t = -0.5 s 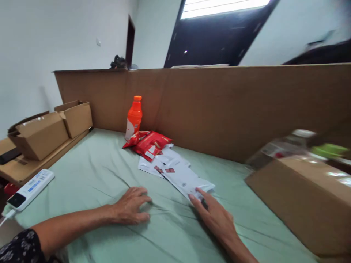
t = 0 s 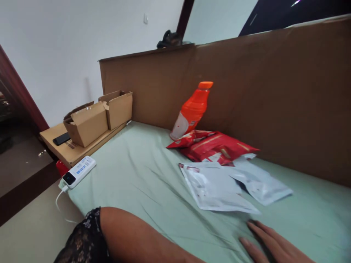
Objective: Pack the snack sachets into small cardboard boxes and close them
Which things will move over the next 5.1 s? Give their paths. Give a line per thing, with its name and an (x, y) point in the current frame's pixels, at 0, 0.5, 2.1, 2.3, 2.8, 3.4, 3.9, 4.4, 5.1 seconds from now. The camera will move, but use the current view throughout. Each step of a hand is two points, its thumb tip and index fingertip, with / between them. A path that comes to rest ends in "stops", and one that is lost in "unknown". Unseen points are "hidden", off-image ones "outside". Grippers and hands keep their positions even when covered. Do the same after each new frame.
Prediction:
small cardboard box with torn flap: (88, 124) (88, 124) outside (206, 241) (205, 237) (204, 233) (211, 245) (209, 236) (206, 229)
large red snack bag: (219, 148) (219, 148) (219, 148) (219, 148) (218, 142) hidden (251, 192) (337, 239) (182, 221)

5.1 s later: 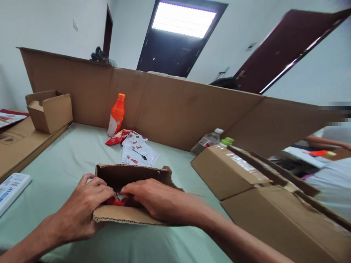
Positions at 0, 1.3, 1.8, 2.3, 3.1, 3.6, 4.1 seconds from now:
small cardboard box with torn flap: (132, 197) (141, 201) (139, 202) (136, 201) (139, 199) (144, 196) (139, 203)
large red snack bag: (118, 199) (141, 200) stops
white sachet: (134, 157) (137, 166) (142, 160) (197, 189) (131, 190) (131, 190) hidden
white sachet: (149, 154) (149, 154) (149, 154) (149, 154) (149, 154) (151, 158) (183, 185)
left hand: (108, 214)/(118, 202) (110, 204)/(112, 207) (108, 218)/(116, 209) (104, 216)/(115, 210) (109, 201)/(113, 205) (109, 200)/(114, 206) (107, 216)/(118, 209)
right hand: (136, 201)/(124, 207) (145, 167)/(148, 164) (151, 159)/(151, 160) (192, 186)/(189, 184) (158, 146)/(154, 146) (147, 149)/(150, 151) (179, 184)/(176, 176)

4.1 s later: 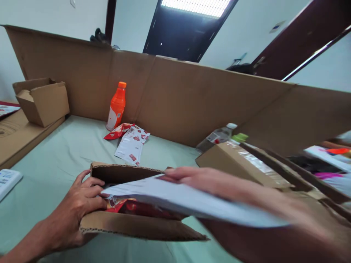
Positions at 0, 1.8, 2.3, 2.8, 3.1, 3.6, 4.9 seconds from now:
small cardboard box with torn flap: (134, 208) (130, 196) (126, 208) (129, 203) (131, 200) (135, 197) (128, 214)
white sachet: (189, 199) (110, 184) (115, 186) (129, 190) stops
left hand: (98, 223)/(110, 215) (100, 215)/(106, 216) (90, 216)/(105, 199) (96, 201)/(101, 184) (97, 187)/(98, 161) (99, 194)/(111, 180) (110, 187)/(110, 154)
right hand: (184, 196)/(181, 189) (124, 189)/(123, 195) (132, 199)/(119, 193) (175, 187)/(160, 182) (183, 180)/(162, 160) (189, 178)/(181, 166) (175, 215)/(154, 194)

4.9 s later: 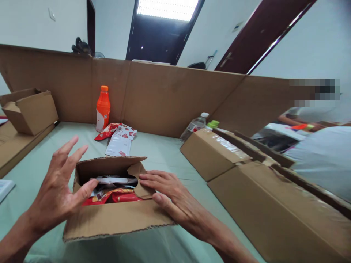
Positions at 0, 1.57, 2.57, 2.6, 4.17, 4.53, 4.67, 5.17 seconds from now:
small cardboard box with torn flap: (115, 201) (136, 186) (195, 148) (193, 148) (193, 156) stops
small open cardboard box: (31, 111) hidden hidden hidden (71, 142) (126, 194) (124, 192) (129, 197)
left hand: (94, 177)/(92, 149) (111, 182)/(125, 170) (191, 172)/(190, 163) (191, 172)/(190, 164) (57, 138)/(58, 135) (81, 201)/(89, 204) (83, 201)/(88, 204) (81, 157)/(84, 161)
right hand: (150, 193)/(138, 182) (162, 217)/(161, 178) (202, 158)/(225, 152) (202, 159)/(225, 153) (135, 188)/(132, 179) unknown

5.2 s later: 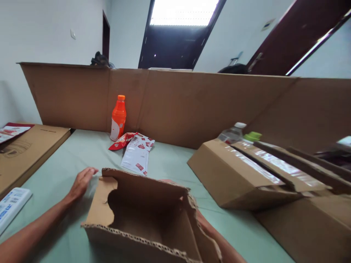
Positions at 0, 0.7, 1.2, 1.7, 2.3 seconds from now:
small open cardboard box: (148, 219) (135, 216) stops
red snack bag: (122, 141) (119, 145) (160, 134) (156, 169) (168, 197)
left hand: (96, 168)/(99, 173) (103, 185)/(107, 185) (95, 163)/(95, 156) (141, 184)/(132, 162) (163, 237)/(159, 179)
right hand: (158, 177)/(151, 183) (128, 138)/(126, 139) (169, 131)/(170, 138) (208, 149)/(182, 152) (245, 207)/(221, 196)

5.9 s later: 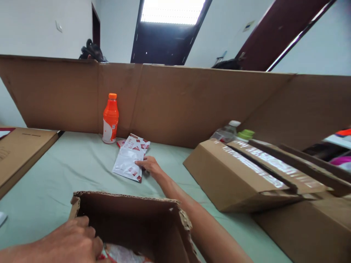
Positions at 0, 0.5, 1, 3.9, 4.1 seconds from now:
small open cardboard box: hidden hidden (142, 252) outside outside
white sachet: (129, 163) (233, 118) (120, 216) outside outside
right hand: (135, 158)/(136, 158) (222, 150)/(231, 138) (137, 220)/(134, 222) (150, 238)/(147, 252) (105, 232)/(101, 239)

